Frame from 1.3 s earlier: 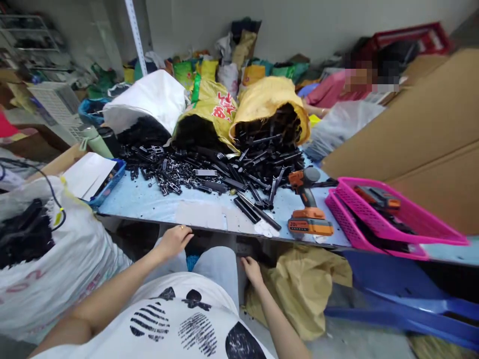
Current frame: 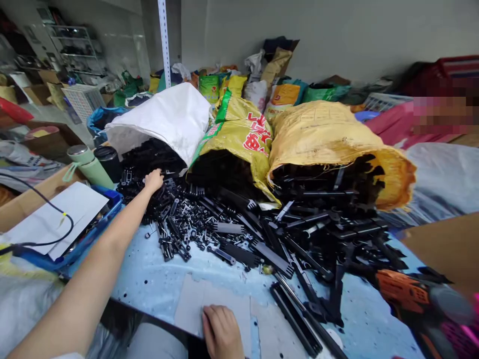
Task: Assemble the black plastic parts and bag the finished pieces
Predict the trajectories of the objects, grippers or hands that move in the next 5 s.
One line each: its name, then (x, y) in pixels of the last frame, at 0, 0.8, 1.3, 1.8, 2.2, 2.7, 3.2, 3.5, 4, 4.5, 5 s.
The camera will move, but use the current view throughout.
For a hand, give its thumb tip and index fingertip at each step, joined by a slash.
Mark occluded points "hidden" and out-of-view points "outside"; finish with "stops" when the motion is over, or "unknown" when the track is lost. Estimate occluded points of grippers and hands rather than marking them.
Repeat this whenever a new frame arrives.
black slotted plastic plate: (228, 228) (228, 228) (228, 228) (228, 228) (219, 225) (236, 262) (220, 276) (214, 303) (208, 304) (206, 305) (192, 295)
long black plastic arm: hidden hidden hidden hidden hidden hidden hidden hidden hidden (335, 303) (230, 344)
short black plastic strut: hidden hidden hidden hidden hidden hidden (183, 253) (194, 294) (198, 296) hidden hidden
left hand: (163, 176)/(161, 170) (214, 312)/(217, 295) (210, 333)/(214, 312) (161, 270)/(157, 255) (157, 271)/(161, 259) (221, 263)/(224, 264) (188, 265)/(185, 265) (198, 304)/(203, 284) (194, 313)/(202, 292) (196, 306)/(210, 298) (208, 314)/(215, 301)
right hand: (208, 316)/(204, 309) (232, 329)/(228, 307) (305, 356)/(315, 336) outside/(284, 352) (219, 233)/(218, 222) (237, 274)/(236, 257) (219, 285)/(218, 263) (210, 306)/(208, 276) (199, 327)/(202, 289) (334, 294)/(325, 288) (245, 351)/(249, 336)

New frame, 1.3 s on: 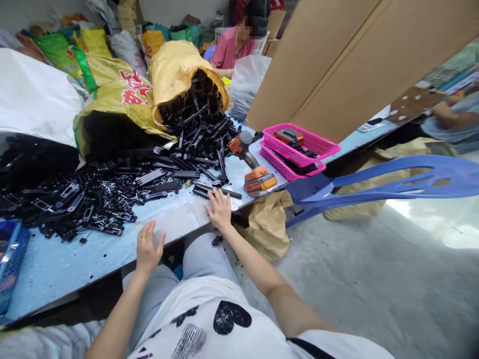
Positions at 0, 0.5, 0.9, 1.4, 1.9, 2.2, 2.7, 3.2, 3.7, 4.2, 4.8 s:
black slotted plastic plate: (150, 177) (150, 177) (143, 178) (169, 192) (159, 206) (159, 219) (152, 221) (160, 228) (149, 231) stops
long black plastic arm: hidden hidden hidden hidden hidden hidden hidden (221, 171) (180, 230) (172, 226) (166, 225)
short black plastic strut: hidden hidden hidden hidden (126, 215) (143, 226) (143, 223) hidden hidden hidden hidden
left hand: (160, 232)/(153, 219) (109, 234)/(98, 229) (107, 238)/(106, 229) (154, 198)/(158, 198) (129, 215)/(128, 218) (141, 224)/(140, 213) (136, 227)/(137, 215) (149, 230)/(157, 220) (159, 227)/(161, 219) (167, 234)/(158, 219) (164, 232)/(159, 221)
right hand: (210, 201)/(212, 190) (202, 214)/(200, 207) (141, 181)/(136, 175) (167, 196)/(164, 188) (153, 207)/(150, 198) (147, 218)/(143, 208) (145, 231)/(138, 214) (217, 167)/(215, 168) (184, 223)/(186, 217) (171, 227)/(175, 222) (166, 226)/(171, 220)

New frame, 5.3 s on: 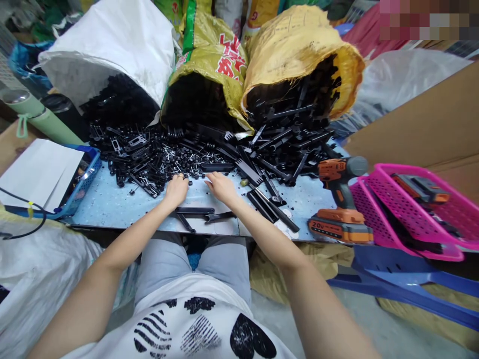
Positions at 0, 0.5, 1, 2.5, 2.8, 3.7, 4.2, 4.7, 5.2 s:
black slotted plastic plate: (195, 210) (194, 210) (194, 210) (209, 240) (214, 297) hidden hidden hidden hidden
black slotted plastic plate: (249, 172) (249, 172) (249, 172) (249, 172) (249, 172) (236, 160) (228, 153) (210, 203) (208, 202)
long black plastic arm: (221, 216) (216, 217) (214, 217) (224, 244) (235, 290) hidden hidden hidden hidden
short black plastic strut: (184, 222) (184, 222) (185, 222) (195, 247) hidden hidden hidden hidden hidden
short black plastic strut: hidden hidden hidden hidden hidden (156, 181) (158, 181) (192, 196) (199, 201)
left hand: (188, 185)/(187, 183) (174, 202)/(173, 207) (177, 203)/(176, 203) (205, 237)/(195, 232) (194, 297)/(214, 280) (154, 185)/(152, 178) (155, 183)/(156, 177) (188, 197)/(192, 189) (197, 207)/(199, 192)
right hand: (207, 183)/(207, 180) (217, 205)/(214, 204) (216, 208)/(212, 210) (230, 247)/(240, 238) (224, 279)/(206, 265) unknown

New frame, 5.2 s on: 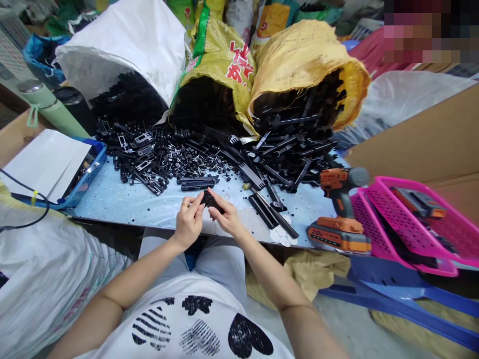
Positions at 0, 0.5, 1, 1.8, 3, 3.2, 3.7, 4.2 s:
black slotted plastic plate: (212, 202) (204, 213) (196, 220) (191, 212) (199, 216) (197, 213) stops
long black plastic arm: hidden hidden (273, 188) (222, 223) (219, 226) (228, 224) (221, 225) (220, 225)
short black plastic strut: (204, 200) hidden hidden hidden (192, 227) (187, 222) stops
left hand: (201, 207)/(204, 192) (190, 204)/(189, 194) (189, 218)/(193, 203) (204, 216)/(209, 209) (217, 202)/(217, 192) (209, 172)/(209, 171) (198, 175)/(199, 175) (182, 205)/(181, 207)
right hand: (210, 209)/(208, 189) (210, 200)/(207, 186) (270, 175)/(271, 170) (224, 227)/(228, 223) (224, 218)/(225, 213) (230, 185)/(229, 182) (222, 212)/(221, 213) (218, 218)/(212, 218)

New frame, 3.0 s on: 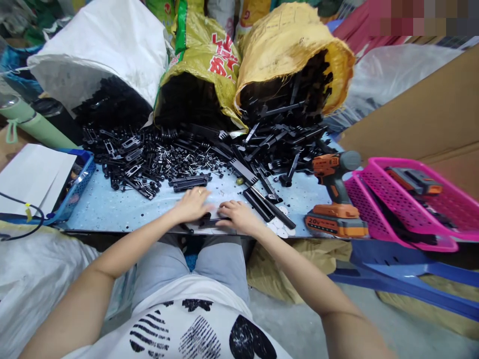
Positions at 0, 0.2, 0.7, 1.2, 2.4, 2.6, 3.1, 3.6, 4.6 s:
black slotted plastic plate: (193, 216) (191, 213) (191, 214) (190, 215) (193, 215) (193, 214) (210, 255) (199, 217) (229, 282)
long black plastic arm: (215, 223) (223, 221) (217, 222) (215, 222) (214, 222) (217, 221) (228, 263) (220, 211) (237, 276)
left hand: (209, 201)/(208, 190) (199, 171)/(200, 170) (187, 175)/(188, 175) (173, 207)/(173, 210) (173, 219)/(176, 209) (175, 218)/(178, 209) (199, 249)/(197, 248) (195, 194)/(206, 214) (202, 302)/(218, 255)
right hand: (217, 216)/(219, 210) (221, 181)/(220, 178) (214, 210)/(214, 211) (211, 217)/(205, 216) (204, 226)/(200, 208) (212, 228)/(206, 213) (232, 261)/(235, 251) (211, 200)/(215, 218) (218, 247)/(206, 226)

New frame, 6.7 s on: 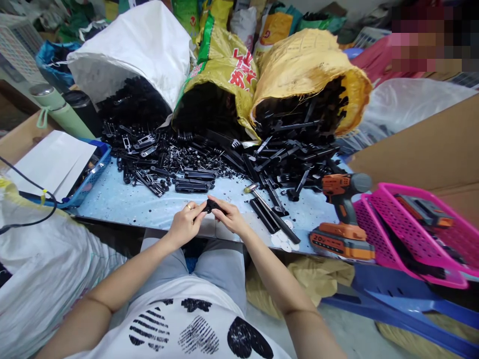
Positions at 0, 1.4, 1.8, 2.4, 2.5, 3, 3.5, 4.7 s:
black slotted plastic plate: (213, 207) (207, 222) (195, 218) (193, 214) (193, 214) (192, 216) (190, 217) (206, 215)
long black plastic arm: hidden hidden hidden (222, 233) (220, 234) (217, 234) (216, 226) (238, 225)
short black plastic strut: (204, 207) hidden hidden hidden hidden hidden hidden (198, 226)
left hand: (204, 213)/(207, 202) (202, 216)/(210, 214) (201, 221)/(206, 211) (208, 220)/(210, 213) (212, 224)/(212, 214) (214, 241)/(211, 217) (210, 230)/(209, 214) (210, 159)/(212, 160)
right hand: (213, 211)/(207, 197) (282, 154)/(295, 152) unknown

